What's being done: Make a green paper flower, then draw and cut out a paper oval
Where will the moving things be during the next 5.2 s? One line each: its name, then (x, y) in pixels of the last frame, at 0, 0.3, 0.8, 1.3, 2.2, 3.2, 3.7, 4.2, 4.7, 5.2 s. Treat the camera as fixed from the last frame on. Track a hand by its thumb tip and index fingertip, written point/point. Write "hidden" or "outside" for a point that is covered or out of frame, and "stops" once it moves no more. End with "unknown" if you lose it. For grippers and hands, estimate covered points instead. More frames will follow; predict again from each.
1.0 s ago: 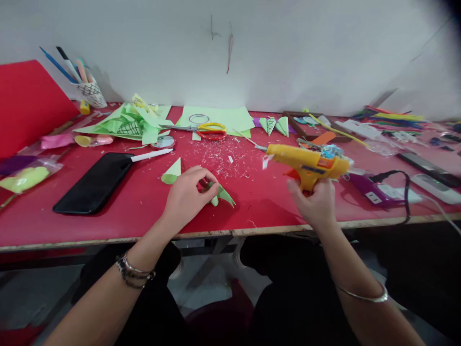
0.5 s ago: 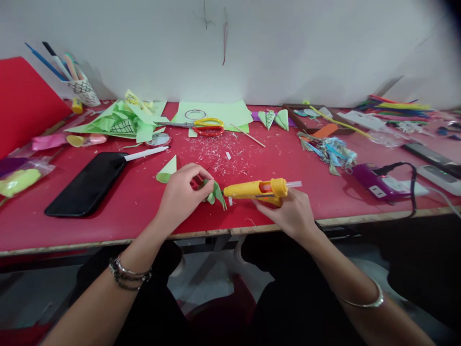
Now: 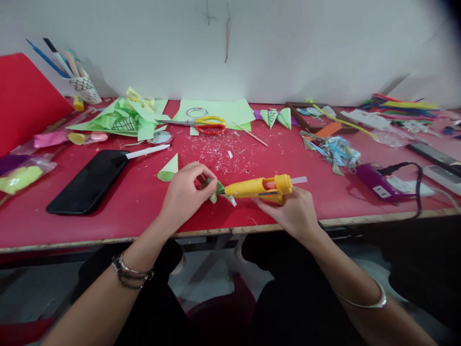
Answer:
yellow hot glue gun: (263, 188) (258, 187) (255, 188) (252, 186) (249, 185) (253, 183) (301, 154) (290, 160) (290, 160) (266, 173)
right hand: (255, 196)/(267, 189) (256, 195)/(263, 187) (260, 197)/(261, 187) (260, 198)/(259, 184) (261, 197)/(257, 183) (258, 194)/(260, 182) (294, 167)/(296, 166) (304, 163)/(323, 150) (241, 197)/(235, 194) (278, 182)/(275, 173)

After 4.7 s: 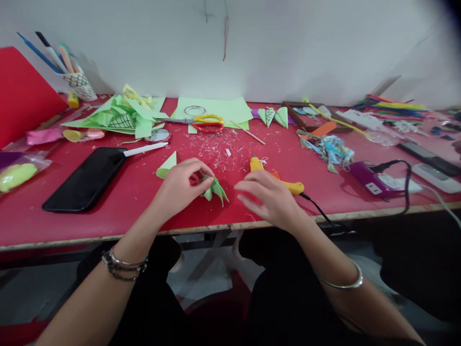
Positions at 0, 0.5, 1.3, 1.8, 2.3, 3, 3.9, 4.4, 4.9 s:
yellow hot glue gun: (270, 175) (263, 170) (302, 151) stops
right hand: (239, 193)/(233, 190) (275, 180)/(272, 170) (324, 149)/(358, 128) (223, 197)/(215, 195) (219, 192)/(217, 192) (219, 190)/(219, 190) (231, 184)/(223, 185) (232, 184)/(223, 178) (240, 267)/(217, 289)

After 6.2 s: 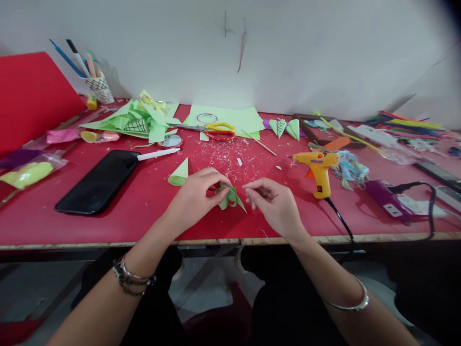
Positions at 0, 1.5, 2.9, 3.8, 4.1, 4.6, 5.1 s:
green folded paper flower: (230, 197) (226, 195) (224, 194) (230, 200) (235, 205) (235, 201) (233, 201)
left hand: (226, 188)/(230, 189) (222, 183)/(223, 180) (224, 190)/(225, 183) (229, 201)/(231, 196) (232, 207)/(236, 204) (231, 196)/(238, 191) (223, 201)/(237, 185)
right hand: (246, 191)/(245, 193) (251, 197)/(244, 200) (248, 195)/(251, 201) (254, 189)/(250, 191) (256, 187)/(259, 192) (258, 183)/(257, 189) (235, 218)/(239, 195)

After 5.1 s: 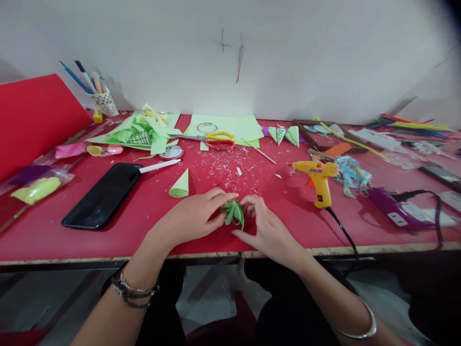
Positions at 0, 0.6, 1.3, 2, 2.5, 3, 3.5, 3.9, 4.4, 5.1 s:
left hand: (224, 213)/(237, 197) (228, 222)/(240, 204) (227, 224)/(239, 202) (228, 219)/(237, 204) (229, 217)/(236, 205) (229, 220)/(236, 204) (236, 227)/(239, 205) (233, 222)/(238, 214) (230, 212)/(239, 214) (229, 214)/(242, 206)
right hand: (236, 230)/(239, 207) (237, 224)/(237, 215) (237, 220)/(238, 217) (237, 221)/(239, 220) (238, 220)/(241, 220) (242, 225)/(236, 214) (242, 227)/(233, 229) (242, 232)/(235, 236) (239, 229)/(236, 230) (238, 223)/(236, 217)

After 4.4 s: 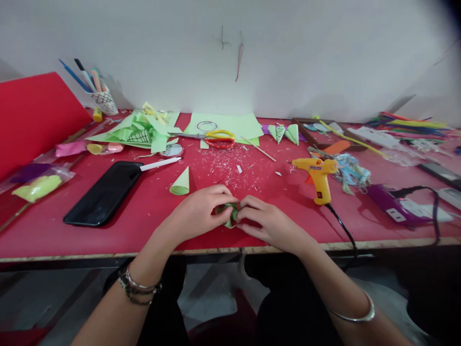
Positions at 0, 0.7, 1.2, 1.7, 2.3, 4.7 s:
green folded paper flower: (230, 214) (230, 211) (232, 210) (231, 207) (228, 210) (253, 190)
light green paper cone: (181, 183) (181, 183) (181, 183) (181, 183) (181, 183) (231, 200)
left hand: (231, 209)/(239, 210) (230, 210)/(242, 203) (236, 219)/(251, 196) (234, 209)/(245, 190) (212, 183)/(221, 174) (240, 209)/(240, 192)
right hand: (239, 225)/(236, 226) (239, 219)/(237, 214) (233, 218)/(236, 205) (231, 222)/(239, 197) (229, 206)/(227, 197) (266, 184)/(260, 185)

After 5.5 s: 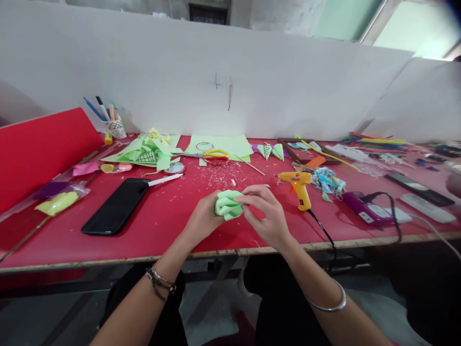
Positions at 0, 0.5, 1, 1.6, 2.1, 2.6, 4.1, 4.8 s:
yellow hot glue gun: (298, 184) (298, 184) (298, 184) (298, 184) (298, 184) (298, 184) (302, 178) (288, 200)
green folded paper flower: (229, 204) (239, 197) (239, 208) (240, 209) (244, 206) (246, 210) (231, 203) (233, 195)
light green paper cone: (220, 207) (214, 201) (178, 181) (185, 191) stops
left hand: (234, 212)/(236, 200) (223, 206)/(217, 203) (189, 187)/(176, 174) (222, 194)/(221, 181) (247, 199)/(248, 199) (245, 204)/(253, 203) (229, 198)/(226, 202) (228, 189)/(225, 194)
right hand: (245, 205)/(234, 204) (252, 198)/(246, 195) (249, 203)/(239, 199) (286, 196)/(282, 197) (255, 217)/(248, 214) (257, 218)/(250, 221) (300, 194)/(302, 187) (271, 206)/(278, 213)

